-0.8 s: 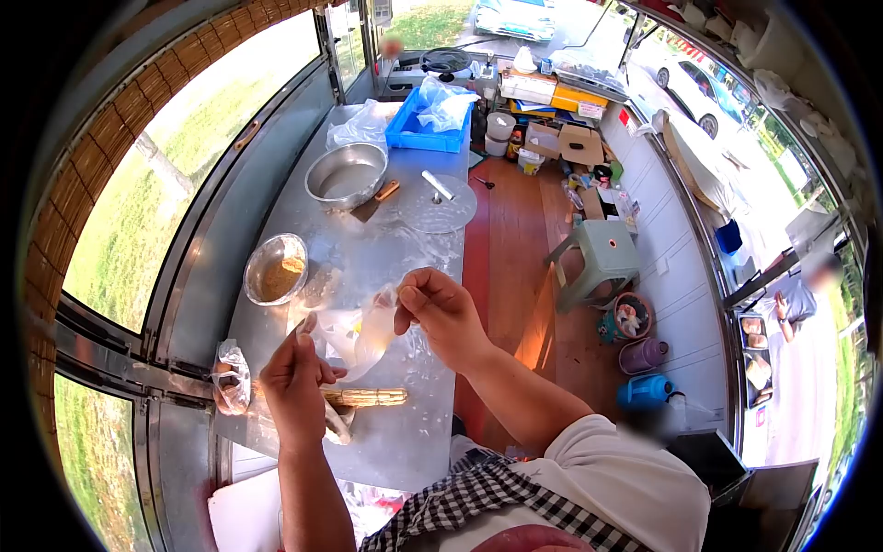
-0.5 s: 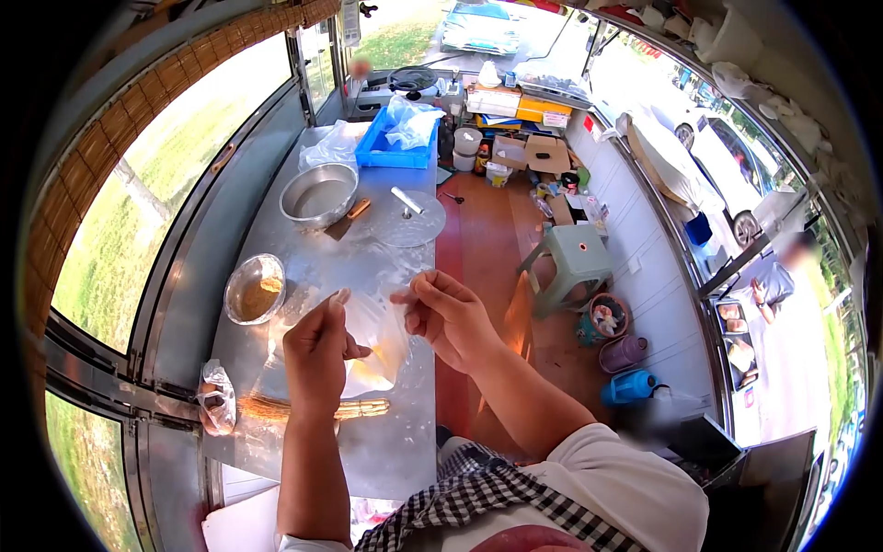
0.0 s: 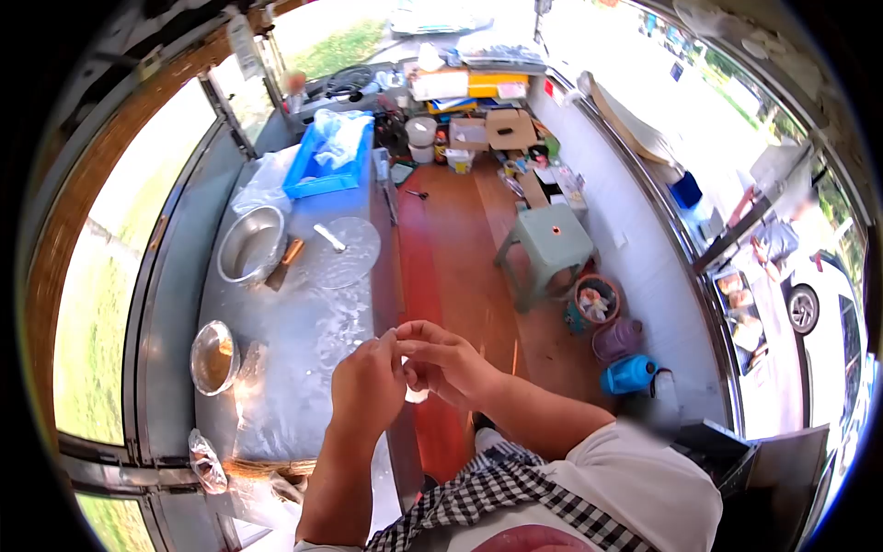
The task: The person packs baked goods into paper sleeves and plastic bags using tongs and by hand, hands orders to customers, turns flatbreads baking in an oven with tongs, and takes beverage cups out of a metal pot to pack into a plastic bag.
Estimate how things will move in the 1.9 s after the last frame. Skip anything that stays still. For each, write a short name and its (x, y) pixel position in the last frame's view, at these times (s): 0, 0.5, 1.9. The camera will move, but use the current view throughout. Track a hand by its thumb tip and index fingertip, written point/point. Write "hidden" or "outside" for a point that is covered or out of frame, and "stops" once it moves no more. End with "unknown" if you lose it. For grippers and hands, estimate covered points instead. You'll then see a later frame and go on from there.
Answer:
thin clear plastic bag with a baked good inside: (414, 388) (605, 252) (775, 255)
left hand: (394, 353)/(396, 339) (556, 276)/(567, 242) (564, 291)/(552, 288)
right hand: (406, 342)/(397, 336) (629, 244)/(623, 243) (804, 233)/(799, 236)

